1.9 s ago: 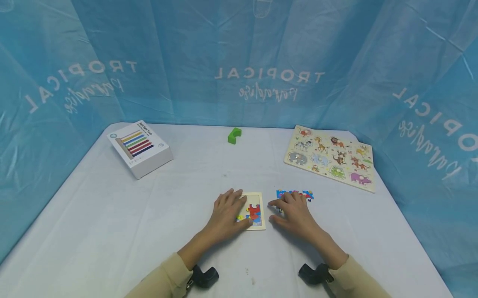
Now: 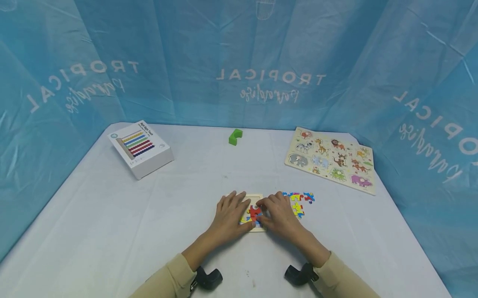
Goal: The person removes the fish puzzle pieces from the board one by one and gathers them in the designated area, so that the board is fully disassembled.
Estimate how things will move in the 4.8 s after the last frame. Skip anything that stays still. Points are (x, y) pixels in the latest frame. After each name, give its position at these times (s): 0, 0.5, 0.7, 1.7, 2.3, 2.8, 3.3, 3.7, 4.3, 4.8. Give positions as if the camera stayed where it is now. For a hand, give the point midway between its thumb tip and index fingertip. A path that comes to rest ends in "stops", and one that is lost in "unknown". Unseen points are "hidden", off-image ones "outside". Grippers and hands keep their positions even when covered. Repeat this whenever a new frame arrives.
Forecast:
red fish-tail puzzle piece: (254, 213) (280, 206) (294, 204) (312, 212) stops
left hand: (247, 211) (246, 211) (243, 210) (227, 215) stops
right hand: (252, 211) (277, 206) (291, 205) (307, 211) (256, 219) (233, 222) stops

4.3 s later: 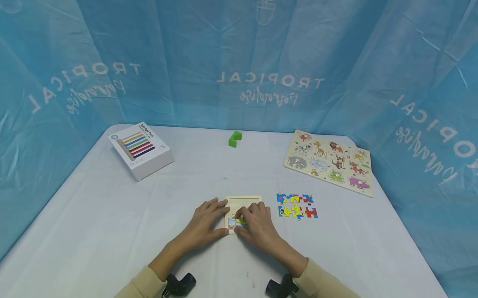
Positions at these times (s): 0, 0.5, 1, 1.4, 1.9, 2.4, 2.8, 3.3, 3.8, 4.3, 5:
light blue corner puzzle piece: (232, 223) (232, 223) (233, 223) (244, 221) (280, 225) (287, 227) stops
right hand: (231, 222) (230, 222) (229, 223) (243, 222) (277, 226) (283, 227) (278, 226) (250, 225) (241, 222) stops

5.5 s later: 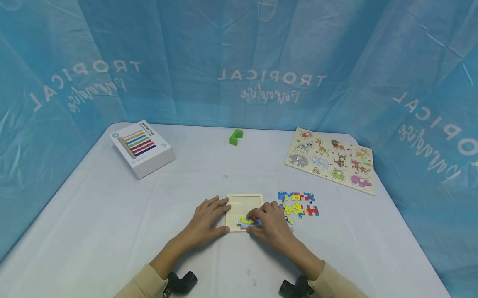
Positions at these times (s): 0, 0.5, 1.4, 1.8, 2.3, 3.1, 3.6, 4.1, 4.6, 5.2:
yellow and blue edge puzzle piece: (246, 222) (262, 219) (302, 224) stops
right hand: (242, 222) (260, 218) (299, 224) (300, 225) (290, 222) (253, 217) (250, 217) (249, 215) (249, 217) (255, 216)

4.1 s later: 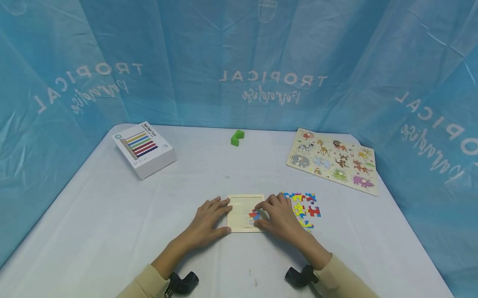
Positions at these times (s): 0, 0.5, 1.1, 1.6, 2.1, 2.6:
red and blue corner puzzle piece: (255, 219) (255, 218) (259, 217) (300, 217) (316, 223) (319, 224)
right hand: (250, 216) (251, 218) (256, 217) (291, 217) (312, 223) (315, 225)

